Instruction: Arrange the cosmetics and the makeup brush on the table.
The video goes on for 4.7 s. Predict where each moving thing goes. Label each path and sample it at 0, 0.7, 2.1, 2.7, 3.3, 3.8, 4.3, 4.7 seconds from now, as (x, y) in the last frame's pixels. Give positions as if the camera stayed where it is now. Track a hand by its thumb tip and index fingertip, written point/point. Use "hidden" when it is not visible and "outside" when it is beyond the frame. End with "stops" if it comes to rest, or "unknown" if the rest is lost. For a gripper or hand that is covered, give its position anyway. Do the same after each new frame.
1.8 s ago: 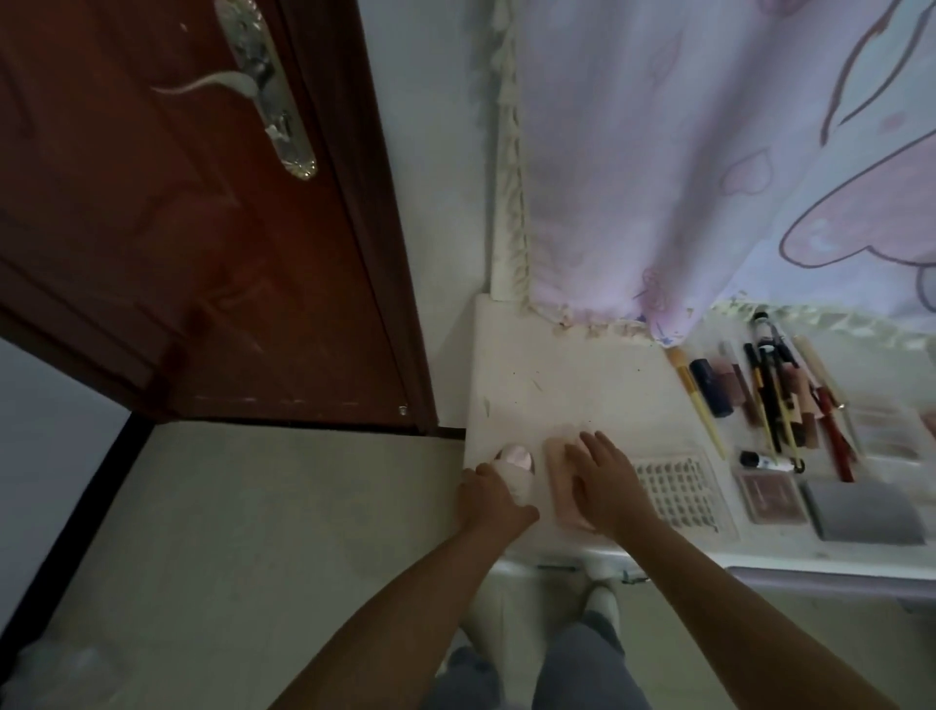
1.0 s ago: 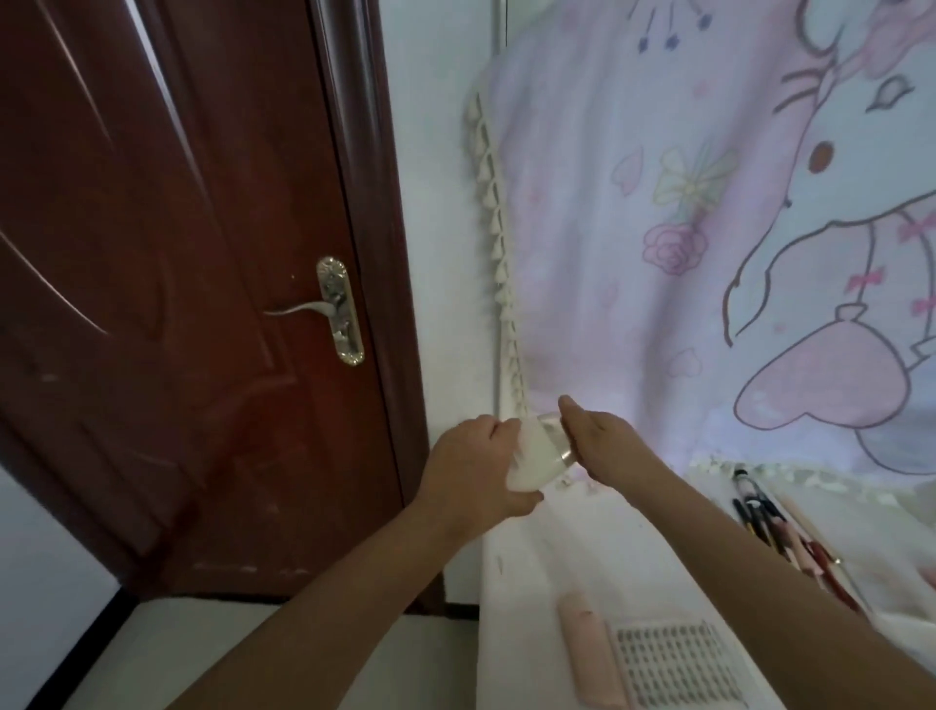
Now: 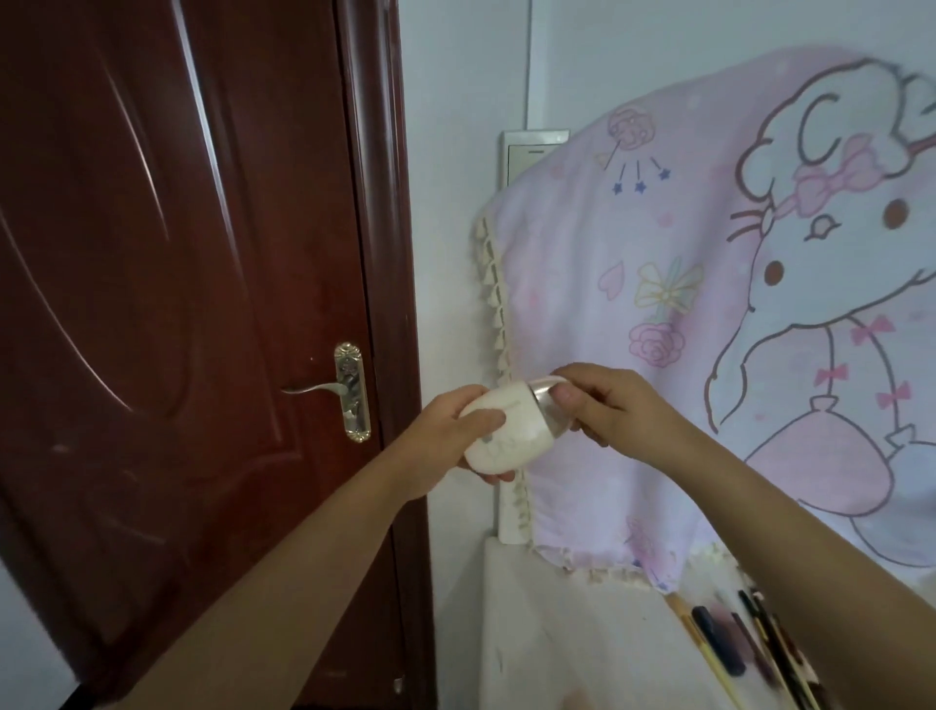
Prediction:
white bottle with silver cap: (513, 425) (519, 433) (499, 484) (529, 583) outside outside outside outside
flat peach-pink cosmetic tube: outside outside outside outside outside outside (629, 658) (589, 513)
left hand: (502, 416)/(515, 415) (506, 423)/(515, 422) (490, 471)/(496, 473) (516, 588)/(526, 584) outside/(530, 709) outside (539, 704)/(525, 619) (555, 563)/(560, 530)
right hand: (548, 381)/(536, 402) (568, 420)/(551, 413) (548, 460)/(521, 435) (550, 558)/(548, 532) (594, 698)/(589, 686) outside/(575, 669) (632, 626)/(629, 620) (614, 479)/(616, 504)

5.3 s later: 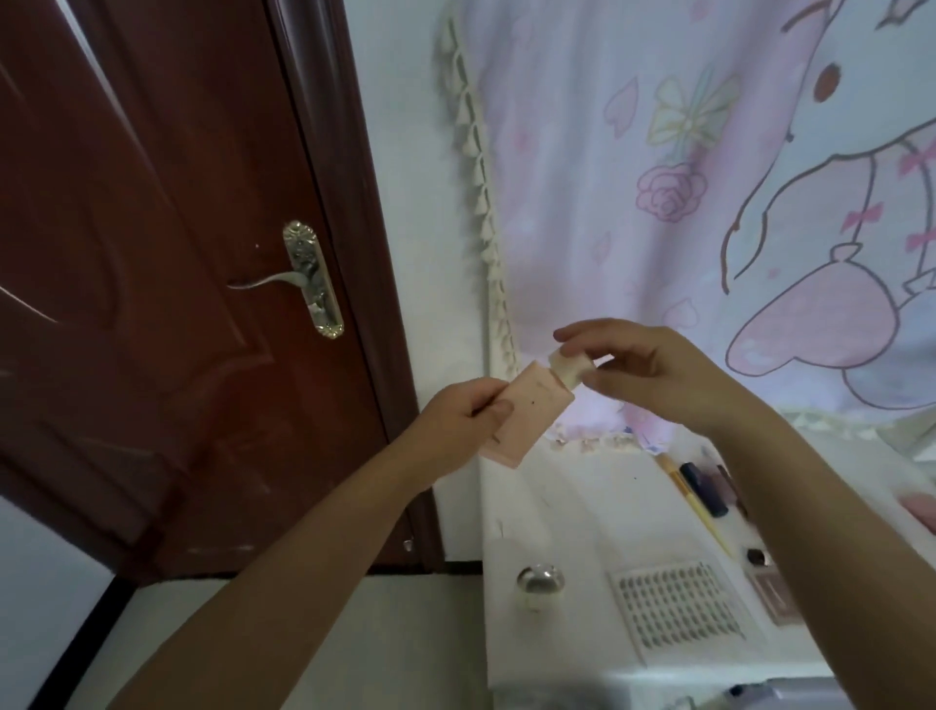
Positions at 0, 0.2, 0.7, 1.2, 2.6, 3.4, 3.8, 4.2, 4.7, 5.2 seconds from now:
flat peach-pink cosmetic tube: (532, 408) (533, 434) (575, 550) (596, 647) (588, 609) (586, 620) stops
false eyelash tray: (677, 606) (677, 606) (677, 606) (677, 606) (672, 614) (764, 467) (782, 452) (754, 474) (723, 586) (698, 633)
clear eyelash tray lid: (677, 606) (677, 606) (677, 606) (677, 606) (678, 613) (789, 460) (802, 440) (801, 446) (761, 480) (689, 523)
left hand: (507, 397)/(526, 395) (508, 423)/(530, 420) (551, 554)/(565, 549) (589, 689)/(585, 656) (616, 633)/(592, 608) (749, 504)/(667, 408) (696, 445)/(718, 390) (694, 468)/(708, 413) (671, 622)/(674, 540) (687, 683)/(647, 628)
right hand: (579, 373)/(558, 358) (580, 397)/(556, 356) (618, 506)/(595, 497) (596, 584)/(569, 582) (707, 678)/(640, 579) (750, 523)/(695, 443) (758, 486)/(727, 414) (768, 463)/(712, 435) (753, 455)/(748, 470) (663, 494)/(682, 515)

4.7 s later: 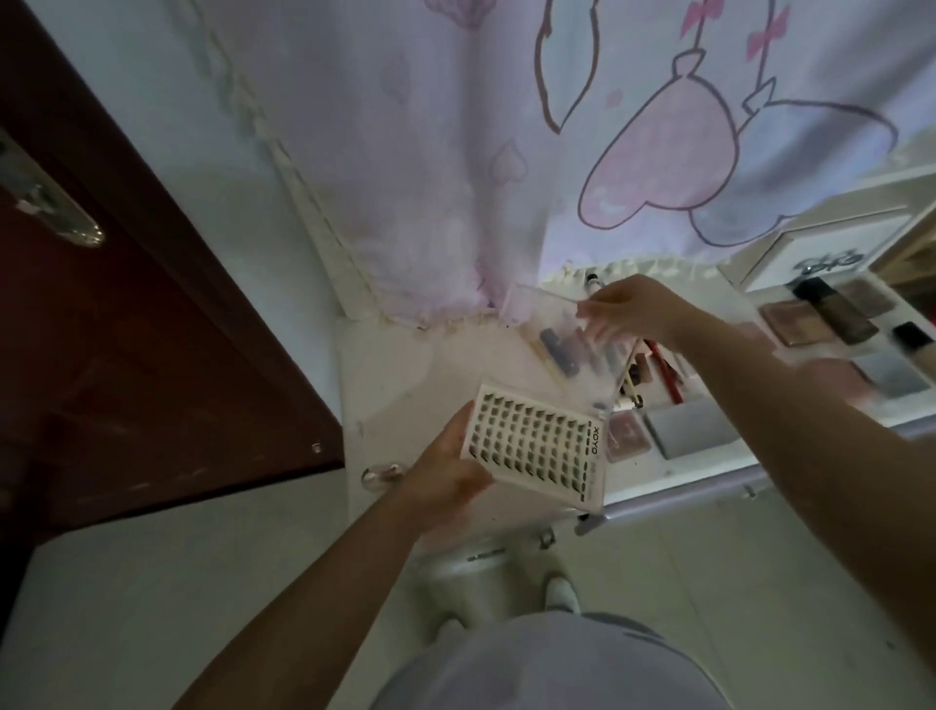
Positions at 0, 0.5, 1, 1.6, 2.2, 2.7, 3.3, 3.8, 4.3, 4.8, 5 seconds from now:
false eyelash tray: (535, 447) (536, 481) (471, 377) (413, 410) (419, 397) (411, 406) stops
clear eyelash tray lid: (567, 340) (520, 387) (447, 294) (366, 309) hidden hidden hidden hidden hidden hidden hidden
small four-shade eyeshadow palette: (626, 435) (626, 435) (626, 435) (626, 435) (626, 435) (609, 441) (621, 419) (631, 382) (616, 384) (614, 392) (610, 404)
left hand: (493, 486)/(503, 409) (524, 524)/(496, 485) (449, 414)/(424, 385) (378, 450)/(356, 431) (401, 372)/(391, 359) (570, 473)/(528, 434) (584, 469)/(530, 433) (625, 407)/(626, 361) (606, 381)/(610, 367) (622, 421)/(604, 366) (623, 434)/(598, 379)
right hand: (576, 311)/(574, 326) (509, 362)/(529, 378) (456, 261)/(467, 277) (391, 299)/(402, 311) (497, 343)/(494, 330) (614, 450)/(590, 415) (636, 435)/(613, 406) (663, 402)/(662, 371) (661, 405)/(633, 381) (661, 409)/(624, 380) (661, 419)/(632, 399)

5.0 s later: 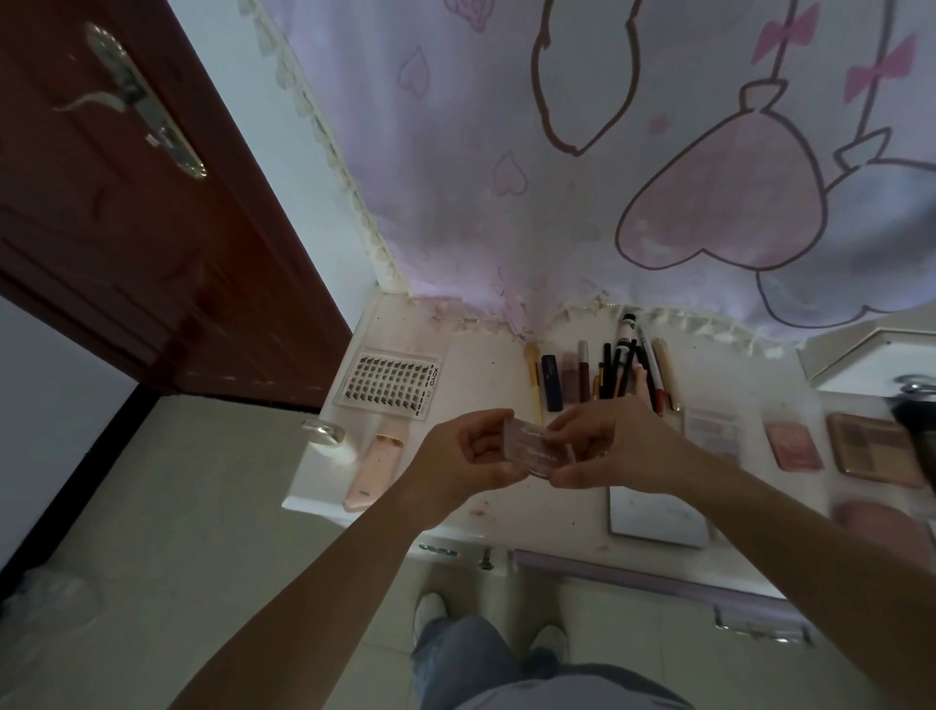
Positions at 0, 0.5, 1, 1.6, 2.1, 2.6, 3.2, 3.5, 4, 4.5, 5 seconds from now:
small four-shade eyeshadow palette: (537, 449) (515, 481) (445, 480) (437, 479) stops
silver mirrored powder compact: (658, 515) (658, 515) hidden hidden (637, 508) (642, 512) (488, 463) (402, 507) (374, 607) (462, 597) (529, 525)
left hand: (512, 482)/(515, 418) (485, 514)/(483, 438) (428, 515)/(415, 486) (412, 499)/(413, 504) (522, 528)/(513, 476) (547, 534)/(534, 477) (481, 497)/(493, 449) (383, 530)/(388, 466) (361, 627)/(370, 551) (425, 625)/(421, 535) (502, 559)/(478, 521)
right hand: (544, 481)/(530, 450) (524, 485)/(510, 464) (453, 436)/(454, 456) (442, 428)/(450, 443) (664, 564)/(655, 491) (640, 540)/(628, 476) (482, 497)/(486, 450) (386, 537)/(391, 486) (372, 603)/(390, 552) (466, 545)/(460, 541) (533, 466)/(542, 480)

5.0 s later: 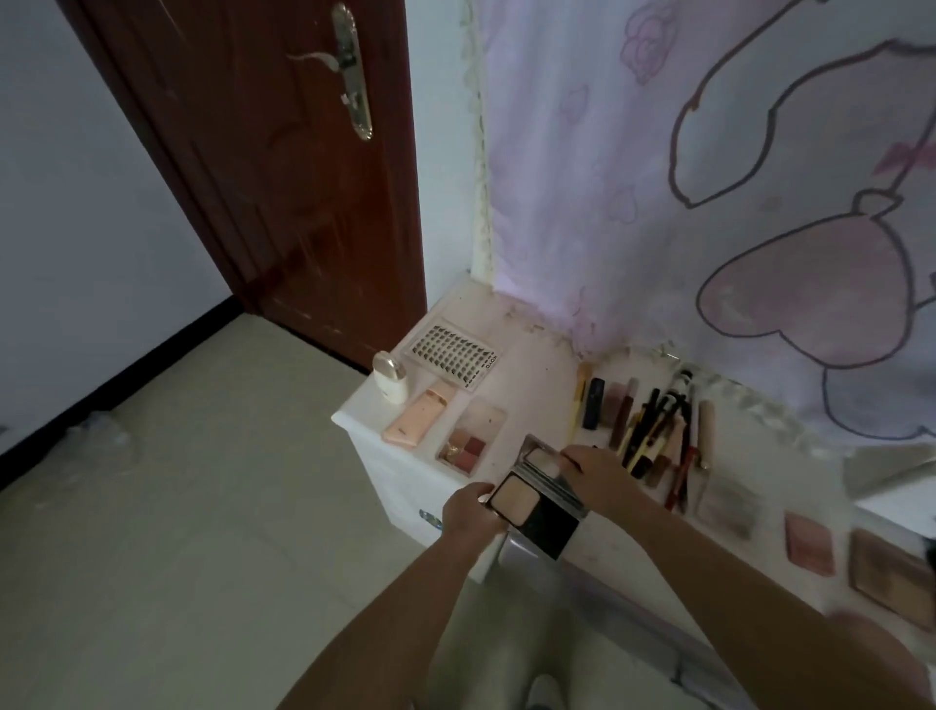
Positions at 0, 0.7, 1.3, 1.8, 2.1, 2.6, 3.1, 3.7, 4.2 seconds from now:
silver mirrored powder compact: (538, 501) (522, 475) (538, 479) stops
small clear square compact: hidden hidden (725, 580) (708, 575) (725, 541) (730, 454) (690, 494) (590, 538) (583, 527)
left hand: (504, 522)/(493, 487) (497, 493)/(480, 473) (635, 587)/(627, 536) (650, 577)/(629, 524) (686, 522)/(708, 509) (710, 452)/(723, 443) (650, 506)/(675, 477) (572, 564)/(563, 544) (557, 541)/(551, 535)
right hand: (559, 454)/(561, 471) (537, 426)/(539, 442) (730, 582)/(740, 560) (711, 599)/(709, 564) (744, 577)/(727, 540) (732, 475)/(736, 444) (709, 500)/(712, 483) (616, 516)/(609, 531) (607, 504)/(602, 522)

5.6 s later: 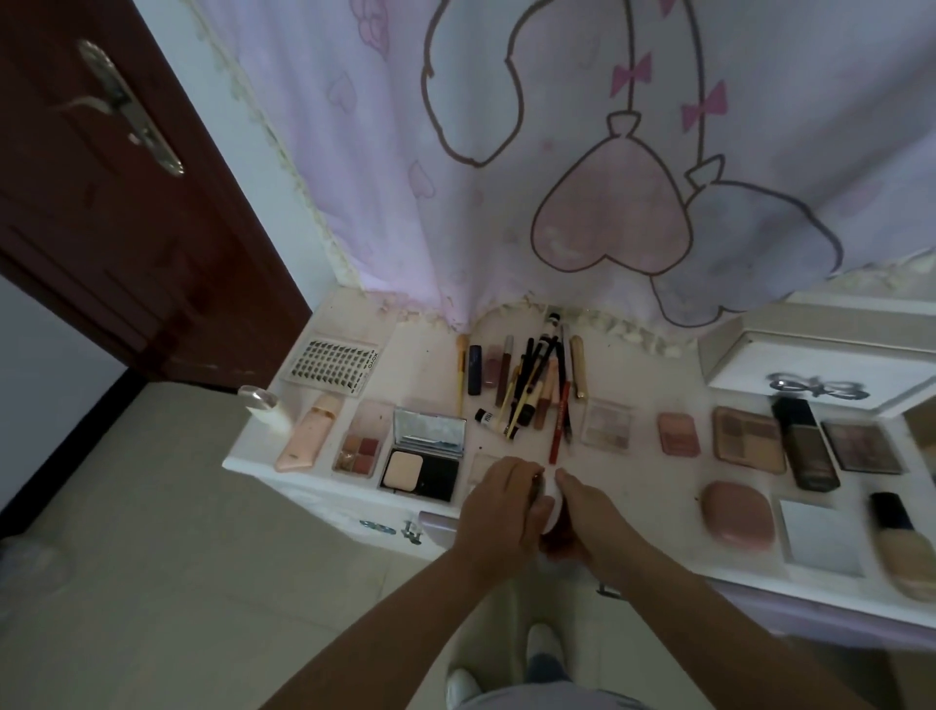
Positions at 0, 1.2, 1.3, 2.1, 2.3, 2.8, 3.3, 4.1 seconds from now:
round concealer pot: (548, 502) (505, 511) (510, 508) (525, 478) (528, 481) (523, 504) (524, 496) (574, 498)
round clear lid with lettering: (556, 501) (596, 507) (588, 509) (574, 494) (581, 489) (535, 466) stops
rounded pink cushion compact: (737, 515) (737, 515) (737, 515) (737, 515) (737, 515) (737, 515) (737, 515) (730, 478)
left hand: (547, 485)/(538, 476) (485, 477)/(506, 502) (489, 476)/(514, 502) (516, 499)/(501, 488) (534, 497)/(519, 441) (527, 523)/(505, 473) (542, 525)/(514, 463) (716, 466)/(722, 448)
right hand: (555, 470)/(529, 505) (566, 518)/(577, 489) (569, 521)/(581, 495) (572, 513)/(580, 481) (580, 512)/(587, 482) (544, 475)/(532, 442) (667, 531)/(658, 494) (763, 511)/(724, 454)

